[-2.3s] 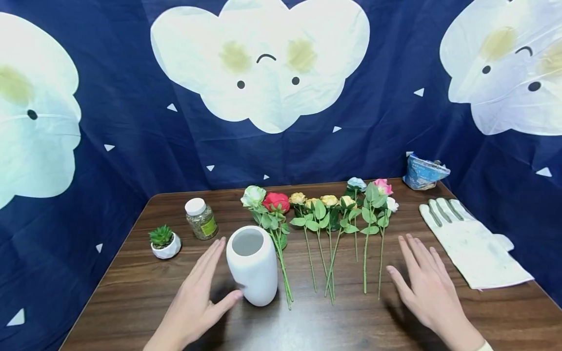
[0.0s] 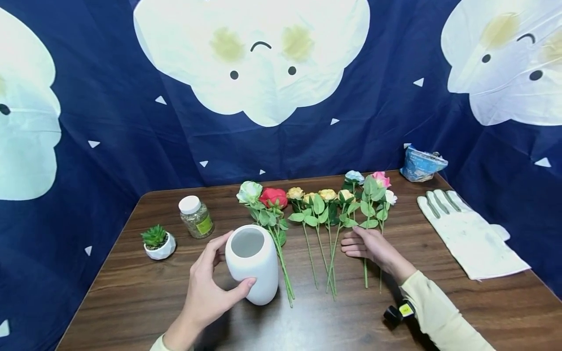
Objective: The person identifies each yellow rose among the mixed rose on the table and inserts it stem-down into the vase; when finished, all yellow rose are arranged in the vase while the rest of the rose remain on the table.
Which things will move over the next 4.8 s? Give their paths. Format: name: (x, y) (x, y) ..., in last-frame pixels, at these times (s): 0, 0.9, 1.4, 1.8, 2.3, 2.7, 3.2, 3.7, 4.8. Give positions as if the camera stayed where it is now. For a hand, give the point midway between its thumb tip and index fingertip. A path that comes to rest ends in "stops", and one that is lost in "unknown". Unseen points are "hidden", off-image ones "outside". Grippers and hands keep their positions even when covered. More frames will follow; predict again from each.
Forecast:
yellow rose with dark leaves: (339, 227) (339, 227) (337, 228) (338, 228) (343, 222) (346, 215) (352, 204) (361, 201) (365, 198)
right hand: (342, 234) (335, 233) (330, 237) (329, 237) (334, 230) (334, 224) (341, 216) (347, 209) (351, 207)

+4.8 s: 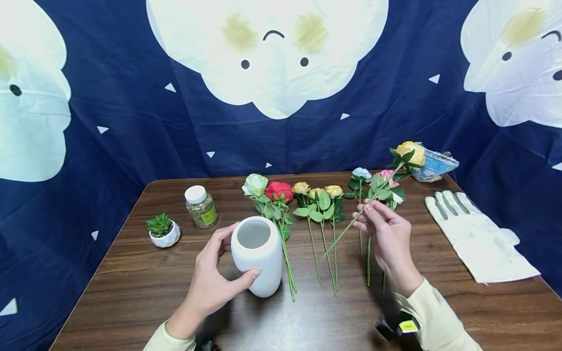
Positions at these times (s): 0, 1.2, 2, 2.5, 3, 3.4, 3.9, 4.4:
yellow rose with dark leaves: (375, 196) (375, 194) (381, 194) (380, 171) (361, 154) (337, 148) (308, 149) (275, 159)
right hand: (359, 204) (355, 205) (354, 205) (349, 184) (326, 173) (300, 173) (277, 177) (257, 189)

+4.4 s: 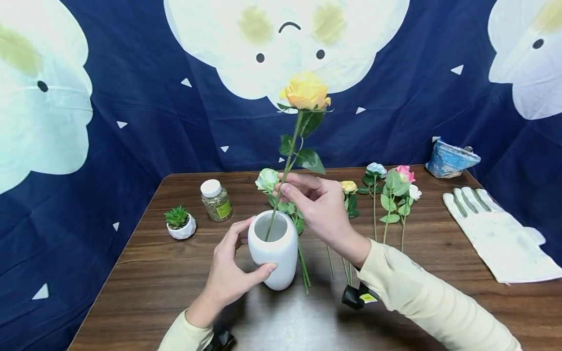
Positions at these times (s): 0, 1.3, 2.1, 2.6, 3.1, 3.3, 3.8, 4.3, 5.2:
yellow rose with dark leaves: (291, 154) (257, 165) (251, 173) (246, 192) (254, 220) stops
right hand: (274, 184) (251, 202) (250, 207) (254, 205) (347, 184) (377, 176) (372, 183) (356, 207) (348, 217)

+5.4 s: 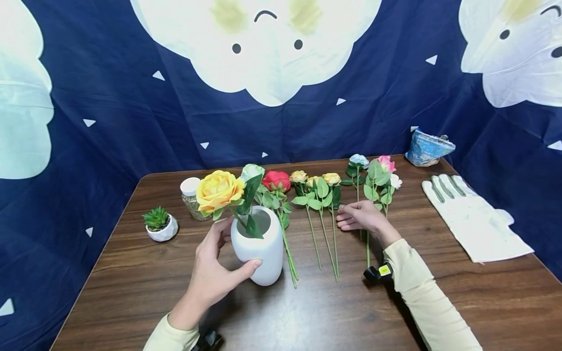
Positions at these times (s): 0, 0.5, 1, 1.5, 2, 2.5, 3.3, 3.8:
yellow rose with light leaves: (333, 213) (333, 213) (332, 212) (334, 211) (338, 207) (341, 201) (346, 195) (349, 189)
right hand: (332, 210) (329, 214) (325, 217) (327, 217) (330, 213) (334, 209) (337, 201) (340, 196)

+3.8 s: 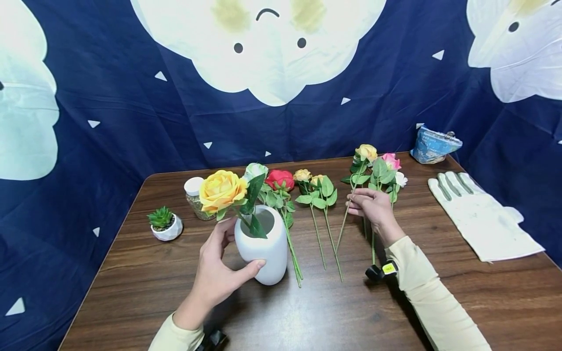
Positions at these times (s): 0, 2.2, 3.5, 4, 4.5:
yellow rose with light leaves: (354, 188) (383, 168) (380, 147) (361, 137) (348, 133)
right hand: (344, 195) (363, 174) (358, 153) (330, 150) (315, 156)

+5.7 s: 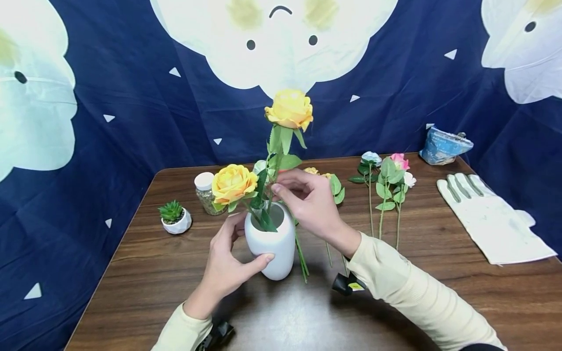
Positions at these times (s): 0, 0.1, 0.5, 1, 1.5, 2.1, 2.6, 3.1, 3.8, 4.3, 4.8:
yellow rose with light leaves: (278, 163) (277, 163) (276, 175) (274, 191) stops
yellow rose with light leaves: (335, 192) (335, 192) (335, 192) (335, 192) (335, 192) (335, 192) (335, 192) (335, 192) (338, 211) (341, 206) (348, 196)
right hand: (266, 185) (265, 187) (264, 196) (334, 172) (352, 174) (339, 197) (333, 207) (327, 214) (326, 222) (330, 215) (335, 205)

